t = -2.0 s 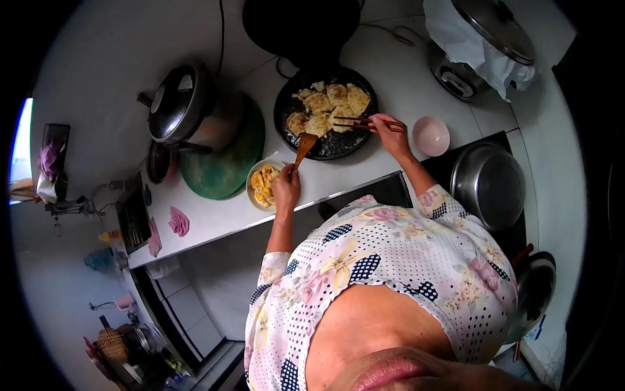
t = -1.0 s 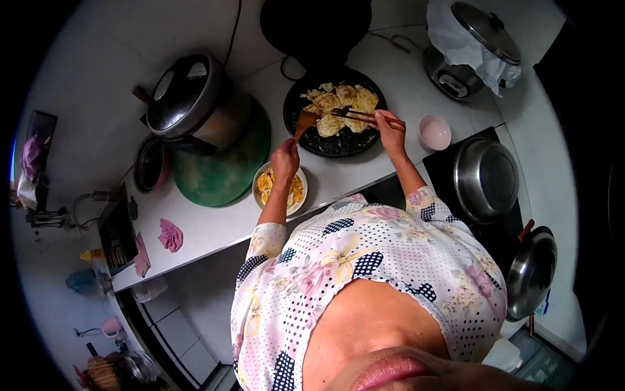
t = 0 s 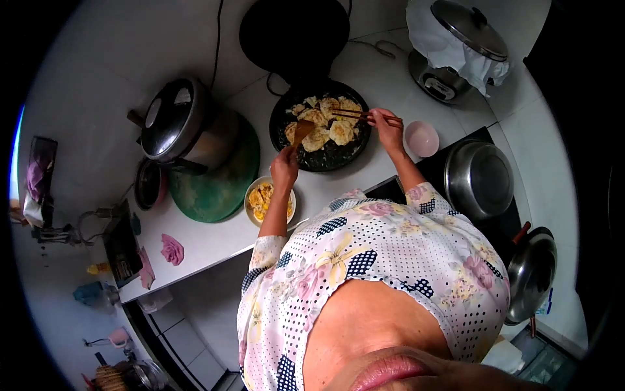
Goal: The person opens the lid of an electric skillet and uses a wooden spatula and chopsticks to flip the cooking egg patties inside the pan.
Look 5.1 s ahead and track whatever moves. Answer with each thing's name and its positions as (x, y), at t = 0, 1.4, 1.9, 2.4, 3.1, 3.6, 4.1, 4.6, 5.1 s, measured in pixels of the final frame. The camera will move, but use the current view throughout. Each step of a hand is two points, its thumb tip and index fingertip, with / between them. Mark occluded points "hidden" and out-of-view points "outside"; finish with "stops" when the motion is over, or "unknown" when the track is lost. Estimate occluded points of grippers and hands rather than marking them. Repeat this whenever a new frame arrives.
wooden spatula: (300, 136) (293, 151) (279, 127) (301, 129) (295, 116) (298, 129) (283, 126) (279, 130) (268, 150)
pair of reddish-brown chopsticks: (365, 115) (378, 117) (350, 120) (355, 119) (360, 110) (350, 113) (345, 97) (348, 100) (328, 93)
left hand: (293, 153)/(291, 147) (287, 172)/(282, 165) (269, 138)/(267, 133) (290, 135)/(289, 132) (285, 132)/(283, 127) (289, 146)/(287, 142) (277, 143)/(274, 140) (273, 145)/(272, 142) (266, 173)/(261, 169)
right hand: (376, 111)/(372, 110) (390, 114)/(386, 112) (354, 118)/(352, 116) (358, 117)/(356, 115) (369, 103)/(365, 102) (354, 107)/(352, 106) (342, 92)/(340, 91) (349, 94)/(347, 92) (327, 86)/(324, 85)

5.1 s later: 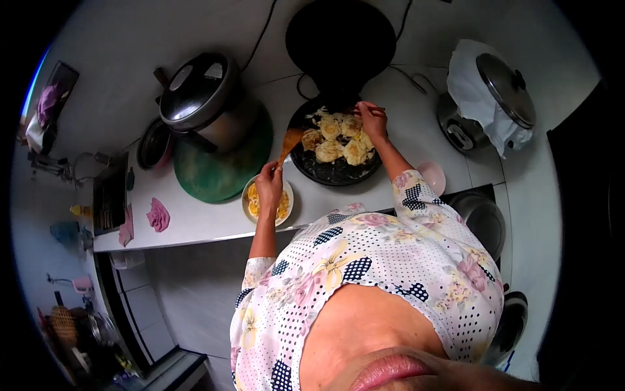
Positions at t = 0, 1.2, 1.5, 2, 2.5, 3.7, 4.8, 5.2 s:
wooden spatula: (288, 146) (289, 161) (294, 160) (291, 164) (312, 142) (314, 170) (321, 166) (327, 163)
pair of reddish-brown chopsticks: (359, 110) (345, 119) (339, 122) (357, 113) (378, 122) (388, 135) (393, 164) (396, 165)
left hand: (279, 167)/(275, 162) (283, 186)/(280, 180) (286, 185)/(283, 179) (285, 189)/(282, 183) (302, 161)/(300, 155) (298, 187)/(296, 182) (306, 185)/(306, 179) (312, 184)/(311, 177)
right hand: (361, 103)/(358, 102) (347, 114)/(346, 111) (342, 114)/(339, 111) (363, 106)/(360, 104) (387, 118)/(385, 114) (398, 131)/(395, 128) (405, 160)/(401, 157) (408, 160)/(404, 159)

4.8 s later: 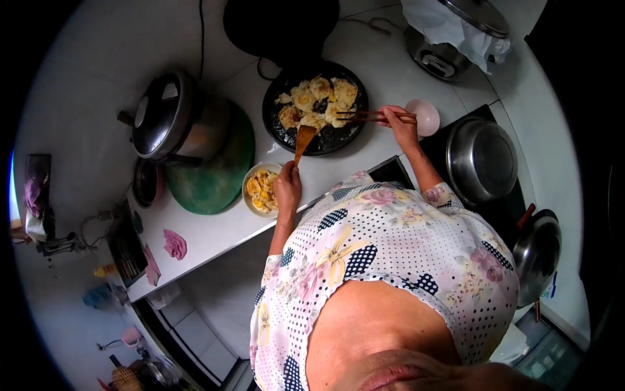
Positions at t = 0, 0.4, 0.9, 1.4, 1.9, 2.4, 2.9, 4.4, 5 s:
wooden spatula: (303, 144) (308, 139) (321, 128) (313, 141) (315, 140) (311, 148) (315, 146) stops
pair of reddish-brown chopsticks: (376, 116) (380, 117) (391, 104) (387, 94) (364, 92) (377, 86) (382, 101) (370, 88) (381, 90)
yolky egg patty: (345, 92) (345, 92) (345, 92) (345, 92) (329, 92) (341, 83) (336, 98) (333, 85) (340, 90)
left hand: (295, 168)/(293, 163) (300, 165)/(297, 158) (312, 151)/(310, 145) (306, 165)/(303, 158) (309, 169)/(305, 163) (306, 177)/(301, 170) (309, 176)/(304, 168) stops
right hand: (387, 108)/(383, 107) (391, 108)/(386, 108) (394, 99)/(391, 97) (393, 88)/(390, 86) (379, 84)/(377, 84) (386, 82)/(383, 80) (382, 98)/(380, 95) (380, 82)/(374, 82) (394, 82)/(390, 83)

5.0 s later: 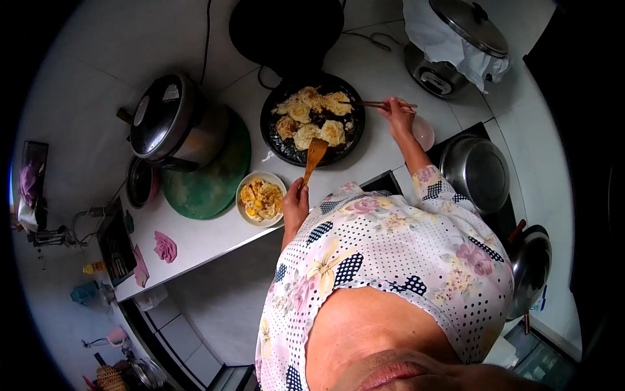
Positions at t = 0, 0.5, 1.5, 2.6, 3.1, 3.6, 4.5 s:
wooden spatula: (314, 156) (315, 161) (315, 160) (290, 135) (311, 121) (293, 127) (288, 151)
pair of reddish-brown chopsticks: (378, 105) (374, 104) (371, 103) (360, 110) (363, 116) (388, 120) (379, 117)
yolky egg patty: (338, 103) (340, 104) (323, 114) (316, 119) (322, 113) (333, 114) (330, 111)
left hand: (305, 187)/(301, 179) (305, 191)/(301, 183) (306, 190)/(301, 182) (288, 158)/(284, 151) (303, 146)/(300, 137) (288, 151)/(283, 145) (283, 178)/(278, 171)
right hand: (391, 97)/(388, 97) (388, 99)/(384, 98) (388, 97)/(383, 98) (363, 102)/(359, 100) (367, 109)/(363, 107) (396, 112)/(390, 110) (390, 109)/(386, 107)

